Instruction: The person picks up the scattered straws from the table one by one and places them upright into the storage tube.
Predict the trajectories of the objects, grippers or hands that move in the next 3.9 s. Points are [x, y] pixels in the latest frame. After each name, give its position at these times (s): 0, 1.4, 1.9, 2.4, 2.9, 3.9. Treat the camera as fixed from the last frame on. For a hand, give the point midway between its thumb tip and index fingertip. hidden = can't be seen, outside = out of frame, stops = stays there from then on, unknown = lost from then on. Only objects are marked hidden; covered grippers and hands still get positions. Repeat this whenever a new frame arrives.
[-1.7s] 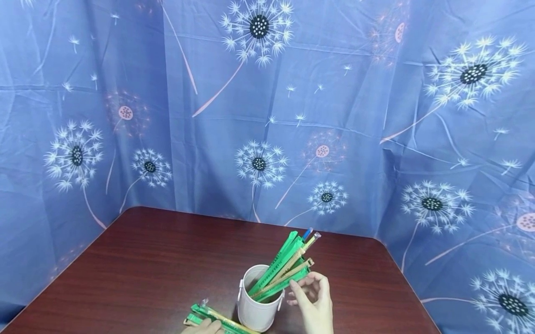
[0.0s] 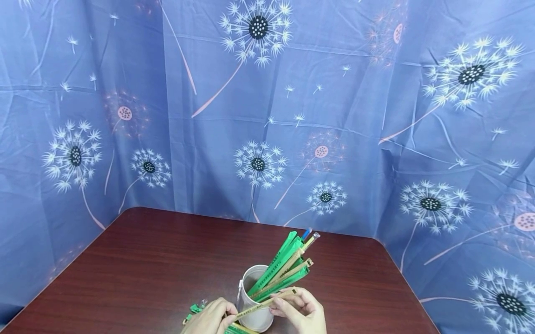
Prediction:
brown paper-wrapped straw: [261, 305] [303, 271] [287, 278] [284, 280] [282, 282] [290, 278]
green paper-wrapped straw: hidden hidden hidden [231, 328] [230, 329] [257, 282]
left hand: [239, 316] outside unknown
right hand: [281, 298] [336, 267] [315, 268] [308, 269] [303, 272] [286, 281]

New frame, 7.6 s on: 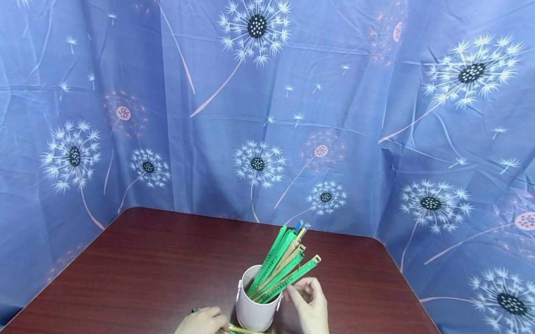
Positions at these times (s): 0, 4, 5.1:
brown paper-wrapped straw: [242, 330] [280, 285] [277, 283]
left hand: outside outside [228, 310]
right hand: [294, 286] [290, 282] [274, 311]

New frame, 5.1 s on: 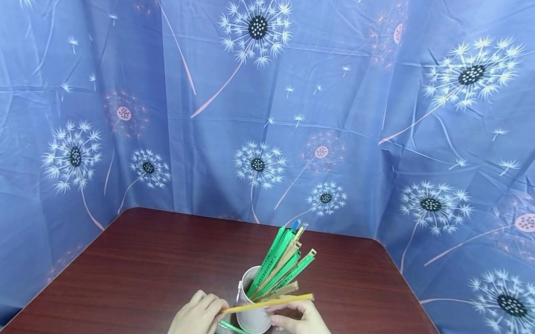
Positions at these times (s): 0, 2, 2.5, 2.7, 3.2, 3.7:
yellow-orange straw: [267, 302] [297, 277] [291, 281] [291, 281] [286, 279] [286, 279]
green paper-wrapped straw: hidden hidden hidden hidden [247, 329] [266, 307]
right hand: [274, 312] [306, 276] [294, 282] [294, 281] [294, 295] [279, 305]

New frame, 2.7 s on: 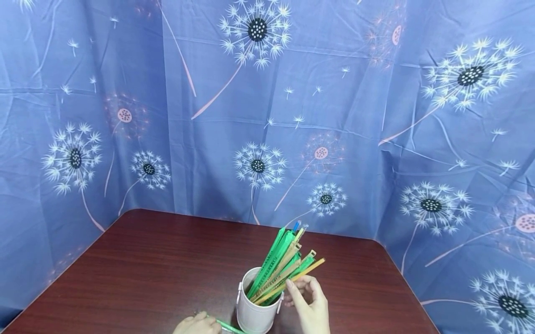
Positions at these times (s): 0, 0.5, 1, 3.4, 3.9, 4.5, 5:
green paper-wrapped straw: hidden [247, 331] [268, 308] [283, 288] [287, 291] stops
green straw in clear wrapper: [230, 328] [230, 328] [230, 328] hidden hidden [233, 330] [275, 299]
right hand: [294, 282] [294, 296] [280, 306] [295, 290] [298, 291] [297, 303] [284, 302]

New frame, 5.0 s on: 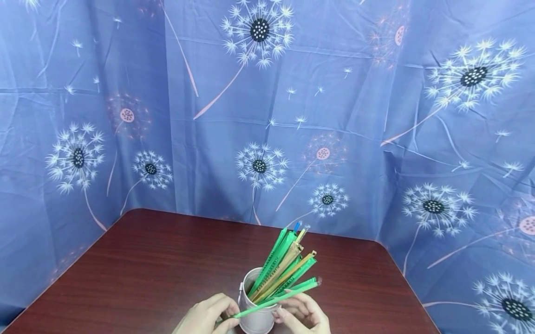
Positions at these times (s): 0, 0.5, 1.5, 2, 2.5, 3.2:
green straw in clear wrapper: [277, 300] [276, 293] [310, 270] [311, 273] [297, 280] [299, 281]
left hand: [240, 319] [244, 321] [234, 320] [231, 310] [236, 316] unknown
right hand: [286, 302] [288, 289] [337, 262] [332, 266] [310, 277] unknown

